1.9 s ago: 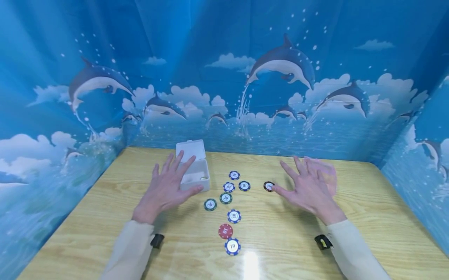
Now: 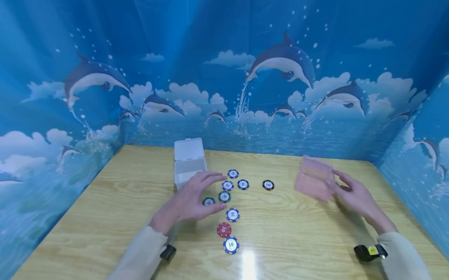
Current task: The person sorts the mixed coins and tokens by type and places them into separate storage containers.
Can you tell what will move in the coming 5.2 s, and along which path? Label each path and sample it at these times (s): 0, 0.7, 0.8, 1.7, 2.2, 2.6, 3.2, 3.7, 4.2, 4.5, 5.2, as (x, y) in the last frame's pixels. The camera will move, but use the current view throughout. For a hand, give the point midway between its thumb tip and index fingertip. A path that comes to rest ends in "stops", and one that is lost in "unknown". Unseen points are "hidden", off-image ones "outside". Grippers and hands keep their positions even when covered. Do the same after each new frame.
translucent pink plastic box: (314, 180) (312, 180) (310, 181) (298, 188) stops
blue poker chip marked 10: (231, 245) (231, 245) (231, 245) (235, 238) (240, 226) (239, 225) (239, 225) (243, 213) (248, 199) (254, 194) (274, 188)
left hand: (226, 191) (231, 236) (231, 240) (235, 239) (241, 228) (239, 228) (238, 228) (244, 217) (249, 203) (256, 198) (276, 191)
right hand: (330, 175) (325, 181) (325, 182) (317, 191) stops

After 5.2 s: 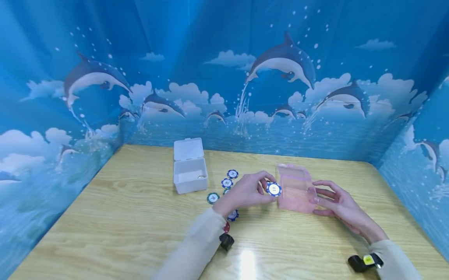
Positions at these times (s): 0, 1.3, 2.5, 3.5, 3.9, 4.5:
blue poker chip marked 10: (274, 189) (301, 203) stops
left hand: (276, 192) (289, 189) (270, 179) (270, 186) (269, 188) (267, 188)

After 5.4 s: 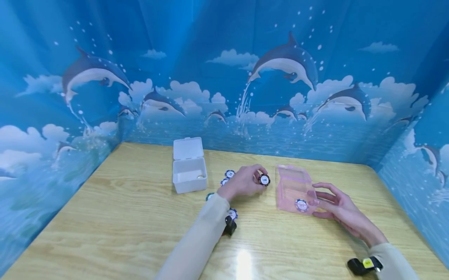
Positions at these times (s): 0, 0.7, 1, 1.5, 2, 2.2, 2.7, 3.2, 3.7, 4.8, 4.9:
black poker chip: (265, 180) (272, 180) (277, 182) (285, 185) (288, 187) (289, 188) (300, 196) stops
left hand: (266, 182) (273, 182) (279, 185) (287, 189) (290, 190) (290, 191) (290, 191) (283, 188) (273, 185) (249, 184) (248, 185)

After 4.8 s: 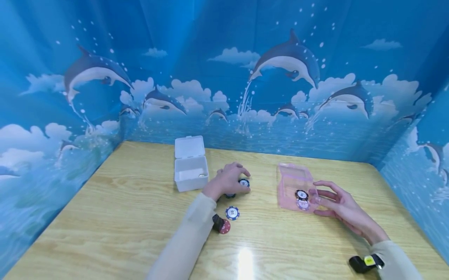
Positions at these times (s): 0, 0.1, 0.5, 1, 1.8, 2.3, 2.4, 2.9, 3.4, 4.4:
dark teal poker chip: (244, 184) (244, 183) (244, 183) (244, 182) (247, 186) (248, 188) (248, 189) (248, 189) (251, 186) (265, 181)
left hand: (250, 183) (249, 184) (247, 184) (247, 185) (247, 188) (249, 191) (250, 191) (250, 192) (252, 190) (266, 184)

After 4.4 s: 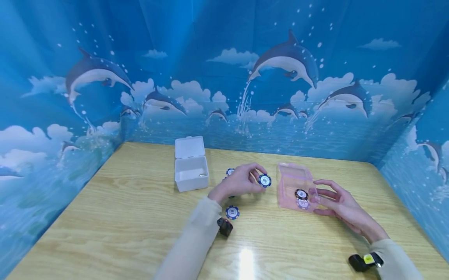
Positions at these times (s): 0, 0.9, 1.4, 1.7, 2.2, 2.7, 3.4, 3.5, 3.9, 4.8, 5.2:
dark teal poker chip: (265, 180) (281, 181) (286, 184) (288, 185) (289, 196) stops
white plastic box with hinged lid: (192, 164) (192, 164) (192, 164) (192, 164) (192, 164) (192, 164) (192, 164) (192, 164) (187, 162) (179, 159) (179, 159)
left hand: (266, 183) (282, 184) (288, 187) (290, 188) (289, 188) (281, 184) (252, 171) (246, 169) (237, 166) (233, 192) (232, 206)

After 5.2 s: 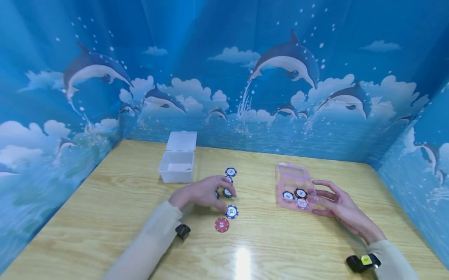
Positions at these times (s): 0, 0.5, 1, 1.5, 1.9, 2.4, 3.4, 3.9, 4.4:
blue poker chip marked 10: (232, 212) (231, 211) (231, 211) (231, 211) (231, 209) (230, 207) (238, 192) (246, 188) (260, 185)
left hand: (231, 205) (231, 211) (231, 213) (231, 213) (232, 212) (230, 212) (240, 196) (246, 191) (261, 190)

